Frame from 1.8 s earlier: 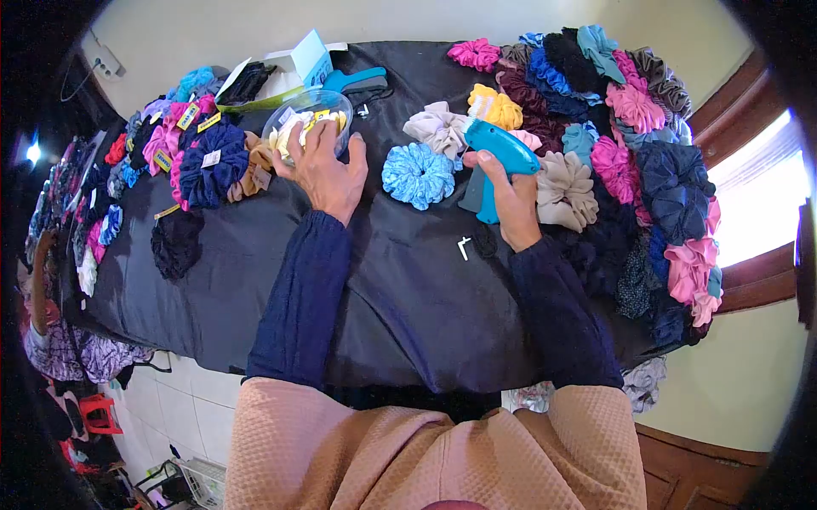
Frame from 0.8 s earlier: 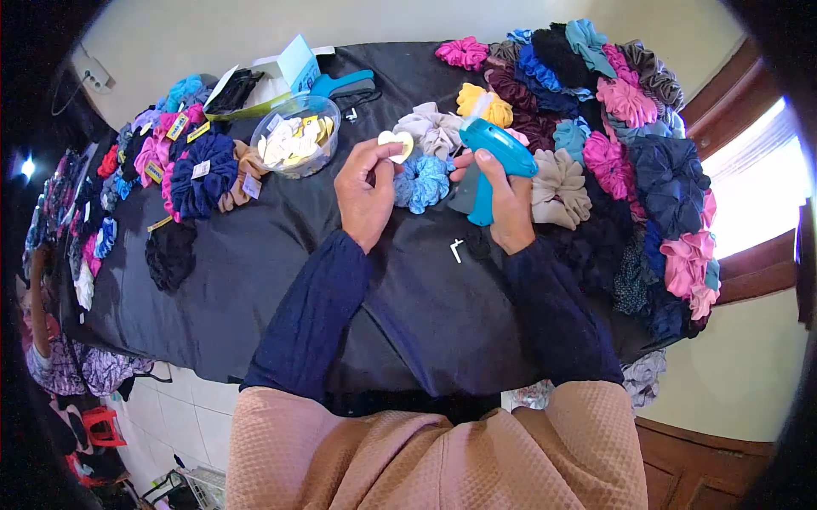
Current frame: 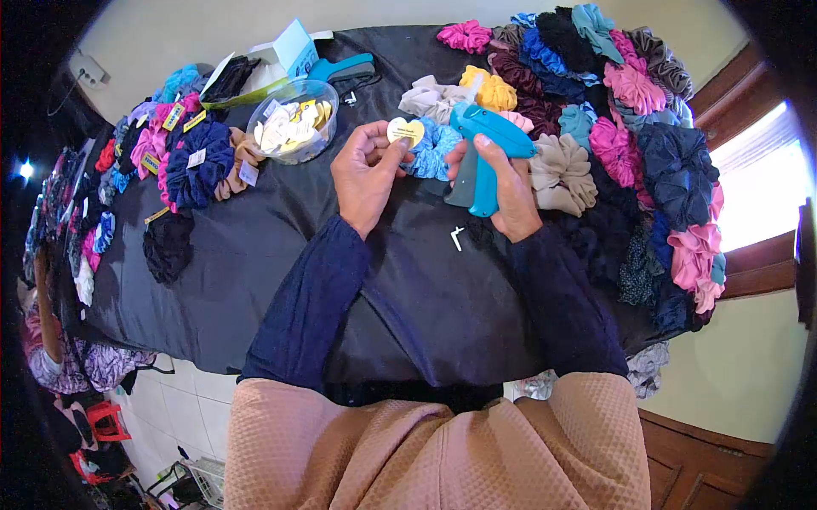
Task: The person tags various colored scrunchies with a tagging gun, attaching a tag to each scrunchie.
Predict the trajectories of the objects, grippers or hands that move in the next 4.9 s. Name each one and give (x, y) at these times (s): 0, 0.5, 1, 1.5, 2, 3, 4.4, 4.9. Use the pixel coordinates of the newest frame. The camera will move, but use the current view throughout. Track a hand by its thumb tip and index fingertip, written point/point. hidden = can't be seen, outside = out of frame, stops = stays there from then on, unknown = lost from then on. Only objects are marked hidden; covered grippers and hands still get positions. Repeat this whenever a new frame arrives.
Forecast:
teal tagging gun: (486, 144) (467, 155) (482, 148) (497, 140) (497, 141) (469, 160) (475, 150) (476, 151)
light blue scrunchie: (431, 149) (431, 149) (431, 149) (435, 152) (437, 153) (411, 142) (412, 132) (420, 135)
white heart-shaped tag: (406, 131) (409, 133) (442, 119) hidden hidden (417, 139) hidden hidden
left hand: (406, 141)/(396, 127) (411, 142)/(403, 134) (411, 155)/(408, 140) (412, 163)/(405, 147) (411, 158)/(408, 152) (396, 139)/(390, 134) (387, 135)/(362, 98) (409, 144)/(389, 111)
right hand: (477, 137)/(463, 128) (450, 155)/(444, 142) (474, 140)/(456, 141) (498, 129)/(473, 139) (493, 131)/(472, 138) (451, 160)/(442, 157) (459, 151)/(449, 150) (457, 151)/(448, 144)

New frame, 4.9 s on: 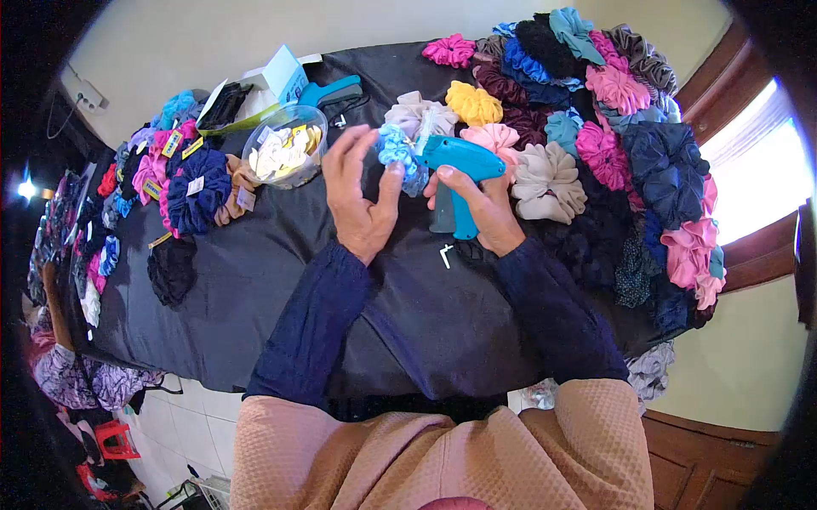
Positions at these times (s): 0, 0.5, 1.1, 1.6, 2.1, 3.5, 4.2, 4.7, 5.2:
left hand: (394, 166)/(373, 135) (396, 169)/(382, 149) (393, 165)/(392, 155) (393, 167)/(393, 156) (390, 165)/(387, 153) (394, 167)/(391, 153) (395, 173)/(399, 161) (403, 170)/(399, 149) (398, 174)/(397, 156)
right hand: (441, 168)/(432, 163) (435, 174)/(429, 164) (434, 176)/(428, 168) (435, 176)/(427, 168) (436, 173)/(428, 171) (436, 174)/(425, 168) (429, 181)/(424, 173) (439, 170)/(428, 168) (435, 170)/(425, 167)

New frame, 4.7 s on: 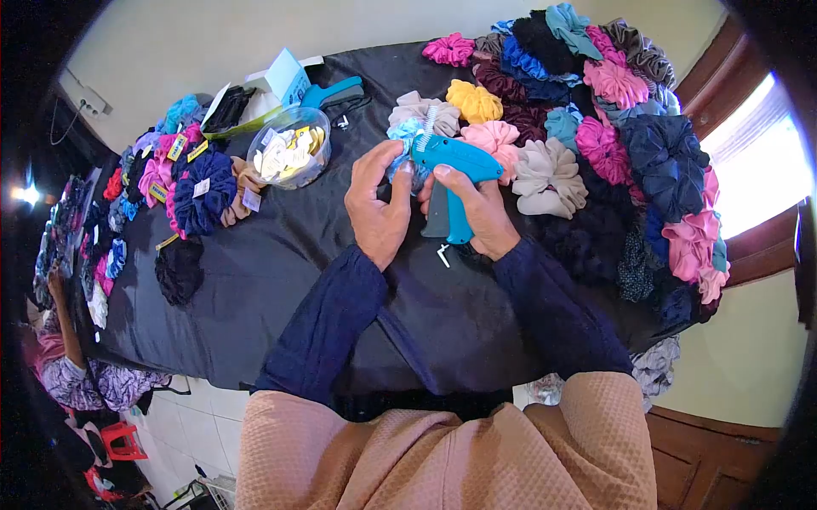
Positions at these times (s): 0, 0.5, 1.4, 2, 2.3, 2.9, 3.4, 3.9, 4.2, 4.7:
teal tagging gun: (454, 168) (451, 170) (451, 166) (453, 166) (455, 166) (457, 171) (453, 172) (484, 158) stops
light blue scrunchie: (405, 149) (402, 154) (399, 161) (404, 157) (406, 157) (408, 168) (404, 165) (390, 167) (356, 147) (214, 167)
white heart-shaped tag: hidden hidden hidden hidden hidden hidden hidden (377, 142) (341, 127) (216, 159)
left hand: (404, 168)/(400, 148) (400, 172)/(397, 155) (409, 173)/(404, 151) (412, 173)/(409, 147) (413, 174)/(409, 148) (413, 173)/(408, 150) (401, 168)/(394, 152) (359, 152)/(356, 147) (325, 142)/(321, 136) (225, 171)/(215, 166)
right hand: (439, 168)/(429, 166) (435, 168)/(426, 165) (438, 170)/(429, 175) (440, 165)/(428, 167) (442, 162)/(431, 169) (431, 166)/(429, 176) (432, 169)/(423, 172) (477, 138)/(458, 153) (465, 143)/(453, 155) (466, 142)/(453, 153)

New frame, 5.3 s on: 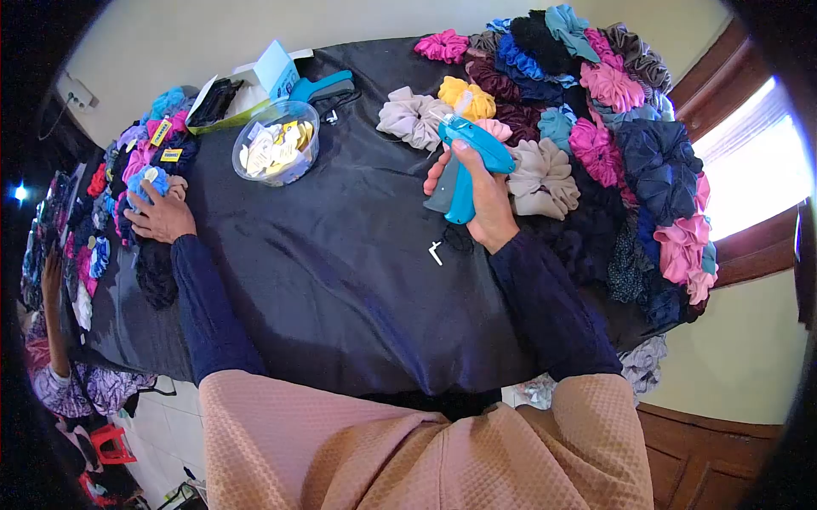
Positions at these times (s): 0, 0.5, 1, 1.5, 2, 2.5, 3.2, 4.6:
clear plastic tub of tags: (276, 144) (276, 144) (276, 144) (275, 145) (304, 142) (297, 142) (316, 141) (310, 142)
pale lavender-grey scrunchie: (414, 117) (414, 117) (415, 130) (398, 150) stops
left hand: (166, 191)/(145, 180) (383, 166)/(384, 124) (400, 163)/(396, 155) (362, 162)/(352, 155) (355, 158)/(333, 131) (330, 157)/(323, 150) (367, 167)/(346, 154) (393, 178)/(400, 169)

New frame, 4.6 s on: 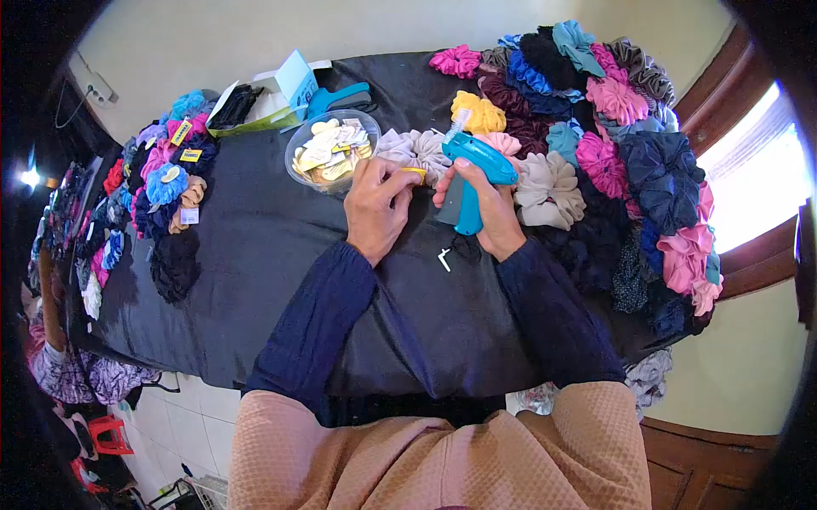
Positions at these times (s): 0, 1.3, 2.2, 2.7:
teal tagging gun: (475, 167) (474, 169) (455, 176) (460, 174)
yellow rectangular tag: (414, 172) (415, 174) (394, 156) (405, 161)
left hand: (407, 187)/(413, 178) (404, 179)/(399, 160) (389, 163)/(386, 157) (388, 163)/(391, 151)
right hand: (457, 160)/(452, 163) (460, 161)/(451, 162) (440, 179)/(427, 179) (447, 172)/(434, 175)

